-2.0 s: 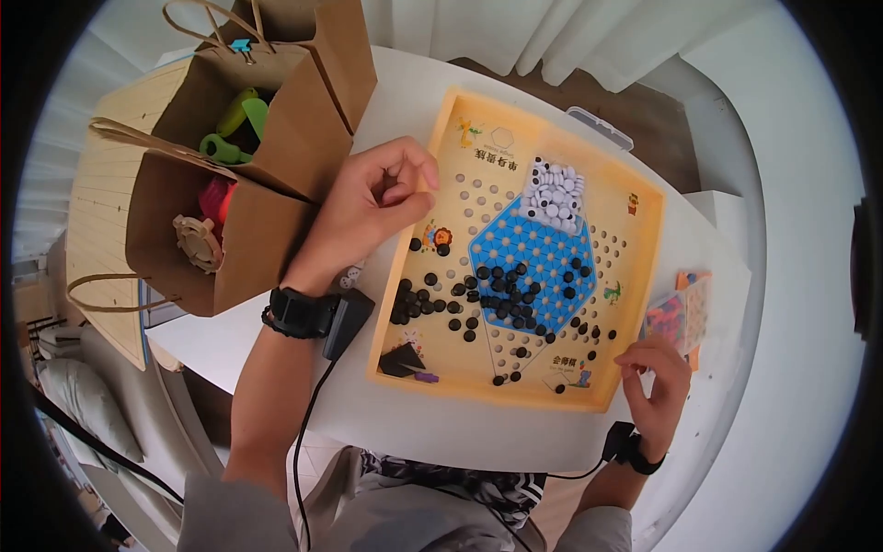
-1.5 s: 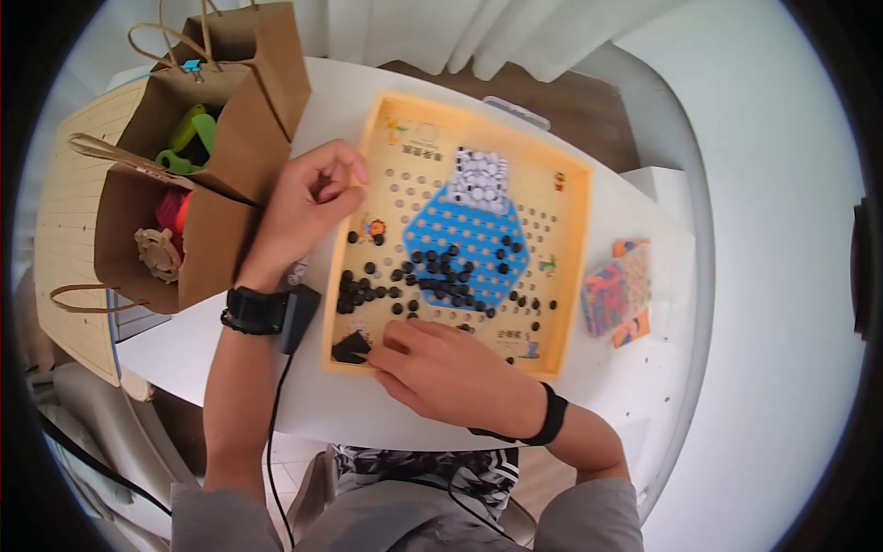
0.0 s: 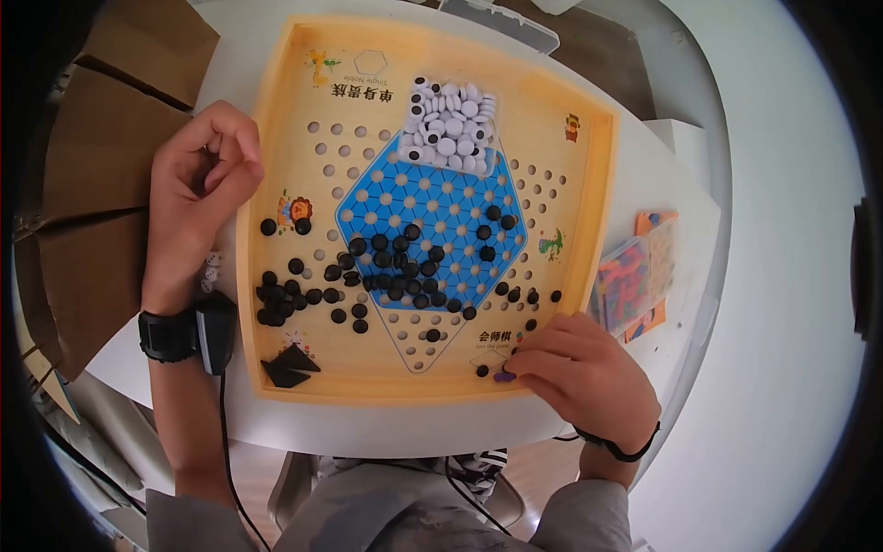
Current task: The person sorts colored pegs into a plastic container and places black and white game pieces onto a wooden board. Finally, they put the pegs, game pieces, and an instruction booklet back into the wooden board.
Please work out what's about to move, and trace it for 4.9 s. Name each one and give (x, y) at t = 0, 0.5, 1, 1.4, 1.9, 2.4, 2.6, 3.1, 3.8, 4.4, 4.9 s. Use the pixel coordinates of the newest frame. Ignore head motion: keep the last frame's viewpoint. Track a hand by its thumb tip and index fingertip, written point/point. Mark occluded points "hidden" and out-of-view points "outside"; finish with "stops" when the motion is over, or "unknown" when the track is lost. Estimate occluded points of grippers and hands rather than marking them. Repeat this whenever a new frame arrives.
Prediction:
clear plastic box of colored pegs: (624, 286) (624, 286) (624, 286) (624, 286) (624, 286) (624, 286) (624, 286) (624, 286) (626, 298) (601, 308) (608, 334)
purple peg: (505, 375) hidden hidden hidden hidden (540, 380) (540, 380) hidden hidden hidden hidden
left hand: (257, 170)/(249, 164) (262, 164)/(255, 162) (263, 165)/(255, 166) (264, 171)/(253, 171) (266, 169)/(256, 169) (268, 169)/(264, 164) (272, 166)/(271, 160) (256, 203)/(257, 182) (581, 444)/(598, 437) (554, 426)/(596, 394) (543, 406)/(600, 385)
right hand: (526, 376)/(521, 363) (518, 387)/(507, 378) (506, 387)/(500, 380) (498, 389)/(493, 372) (506, 386)/(495, 376) (615, 365)/(606, 363) (607, 387)/(606, 385) (545, 364)/(541, 361) (595, 355)/(645, 313) (614, 348)/(644, 317) (597, 377)/(609, 362)

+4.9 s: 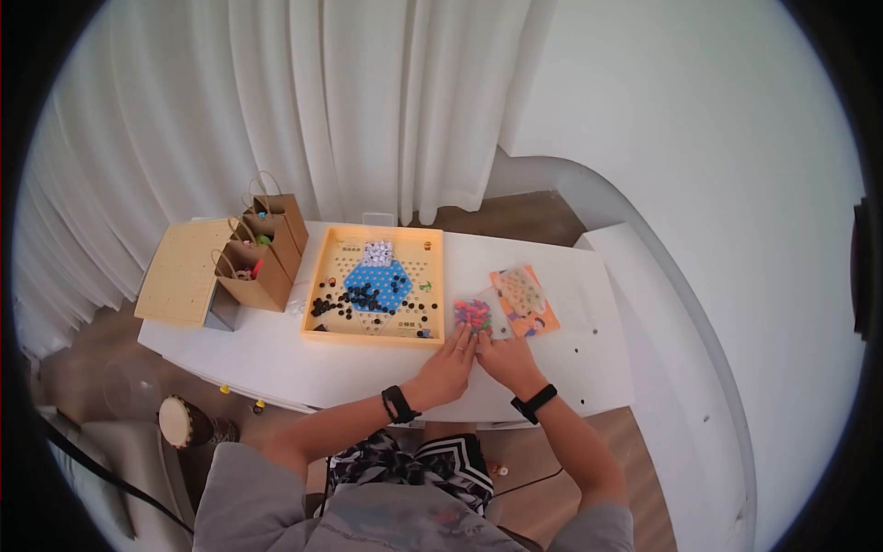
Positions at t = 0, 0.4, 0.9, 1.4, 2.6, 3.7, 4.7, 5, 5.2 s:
clear plastic box of colored pegs: (473, 316) (471, 316) (478, 337) (471, 351) (476, 356) (483, 360) (480, 361) (463, 357) (463, 357)
left hand: (460, 373)/(473, 334) (460, 373)/(472, 337) (452, 374)/(467, 355) (451, 365)/(451, 359) (459, 359)/(456, 359) (475, 348)/(474, 341) (468, 362)/(464, 352) (452, 368)/(446, 362) (450, 369)/(445, 366)
right hand: (485, 345)/(486, 333) (482, 348)/(484, 340) (486, 330)/(498, 312) (479, 353)/(506, 347) (485, 356)/(510, 359) (532, 374)/(530, 362) (500, 363)/(501, 347) (465, 368)/(463, 342) (465, 368)/(463, 343)

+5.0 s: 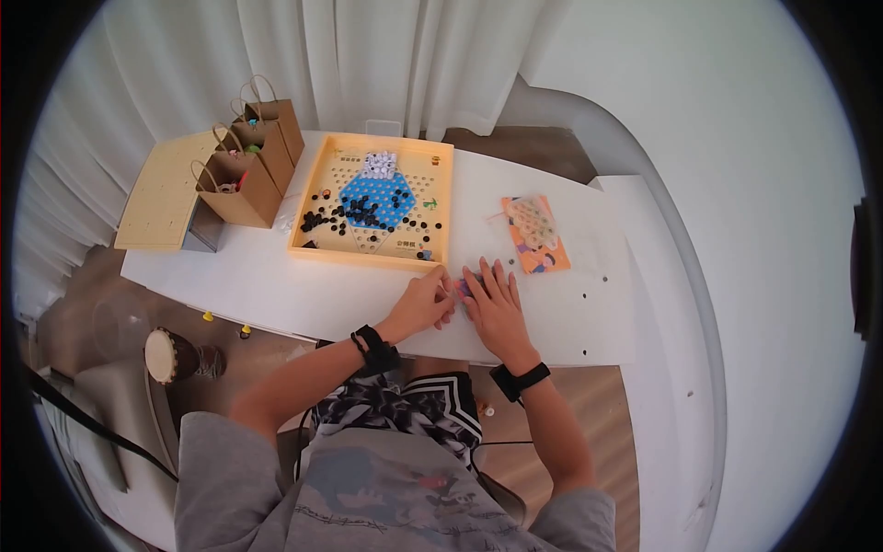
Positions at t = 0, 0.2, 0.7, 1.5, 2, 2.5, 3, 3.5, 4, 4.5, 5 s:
clear plastic box of colored pegs: (466, 287) (466, 288) (468, 295) (473, 288) (467, 238) stops
left hand: (453, 299)/(447, 291) (450, 299)/(445, 296) (459, 299)/(460, 277) (342, 210)/(339, 207) (318, 184)/(315, 182) (309, 176)/(307, 179) stops
right hand: (467, 300)/(468, 270) (468, 300)/(467, 271) (471, 301)/(470, 272) (462, 307)/(489, 258) (476, 257)/(467, 234) (440, 182)/(427, 153) (371, 145)/(373, 142) (378, 175)/(385, 163) (377, 174)/(379, 159) (373, 178)/(380, 160) (385, 167)/(394, 150)

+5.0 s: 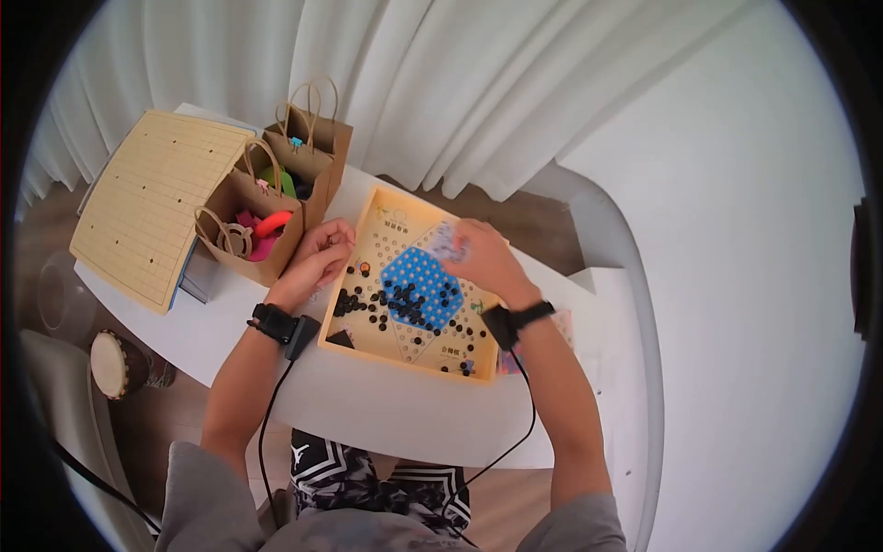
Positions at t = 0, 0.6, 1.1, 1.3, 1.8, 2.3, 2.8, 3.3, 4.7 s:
clear plastic box of white game pieces: (450, 243) (516, 302) stops
clear hinged plastic box for black pieces: hidden hidden hidden hidden (597, 316) (437, 254) stops
left hand: (353, 248)/(351, 248) (351, 250)/(349, 248) (351, 245)/(348, 245) (349, 248)/(348, 247) (353, 247)/(351, 247) (353, 244)/(353, 244) (354, 246)/(353, 246) (356, 251)/(353, 250) (421, 293)/(424, 289)
right hand: (452, 264)/(468, 248) (524, 312)/(528, 301) (601, 374)/(612, 363) (594, 378)/(616, 361) (610, 320)/(612, 314) (462, 228)/(458, 225) (463, 239)/(466, 220) (530, 319)/(526, 316) (543, 325)/(540, 324)

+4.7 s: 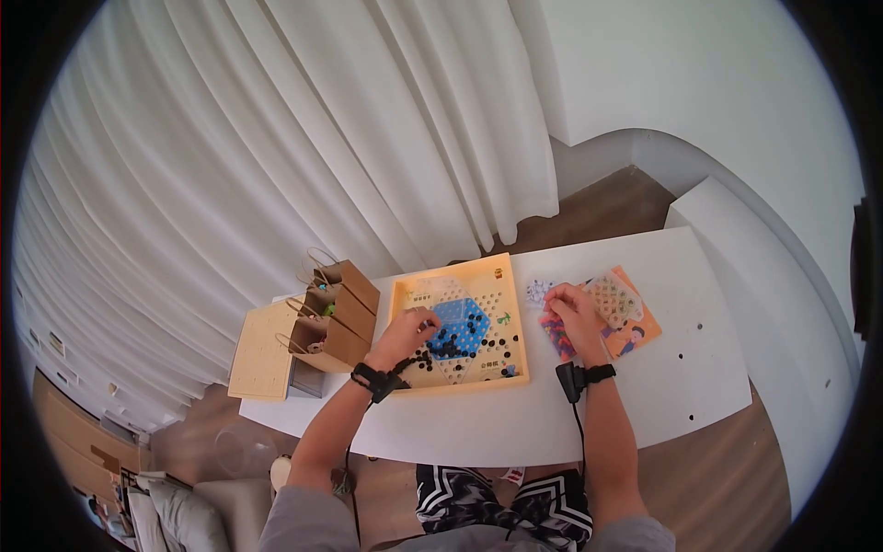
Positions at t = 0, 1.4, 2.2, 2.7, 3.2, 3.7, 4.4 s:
left hand: (433, 331)/(436, 328) (434, 327)/(432, 321) (395, 325)/(393, 323) stops
right hand: (552, 301)/(547, 302) (551, 299)/(546, 300) (546, 306)/(542, 304) (462, 350)/(461, 326) (469, 346)/(471, 342) (457, 309)/(452, 300) (467, 348)/(468, 339)

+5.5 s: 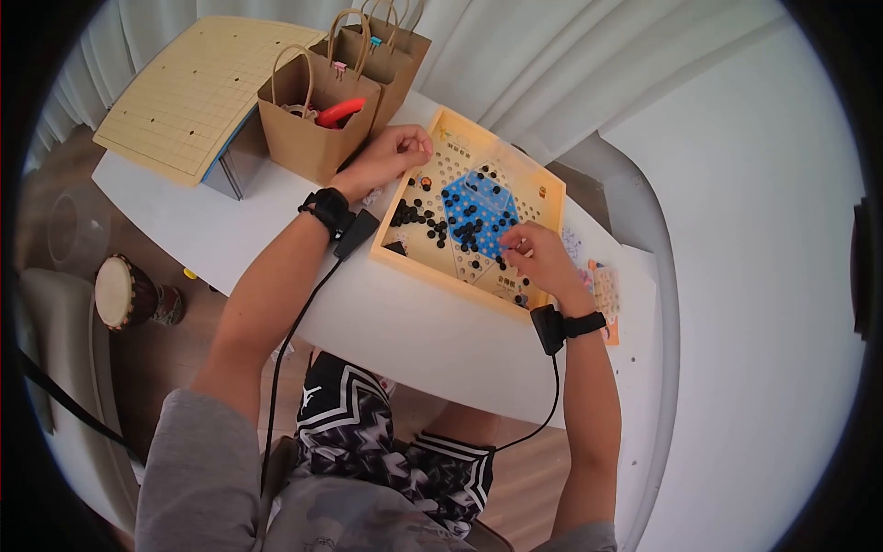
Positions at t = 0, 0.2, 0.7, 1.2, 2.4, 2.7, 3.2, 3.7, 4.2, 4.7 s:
black game piece: hidden (496, 259) (492, 263) (511, 195) hidden hidden hidden hidden hidden hidden
right hand: (505, 253)/(505, 244) (499, 262)/(499, 252) (497, 266)/(497, 256) (515, 202)/(514, 190) (521, 205)/(517, 200) (518, 230)/(520, 221) (524, 251)/(525, 247) (519, 273)/(519, 266) (523, 209)/(520, 201) (544, 275)/(542, 269)

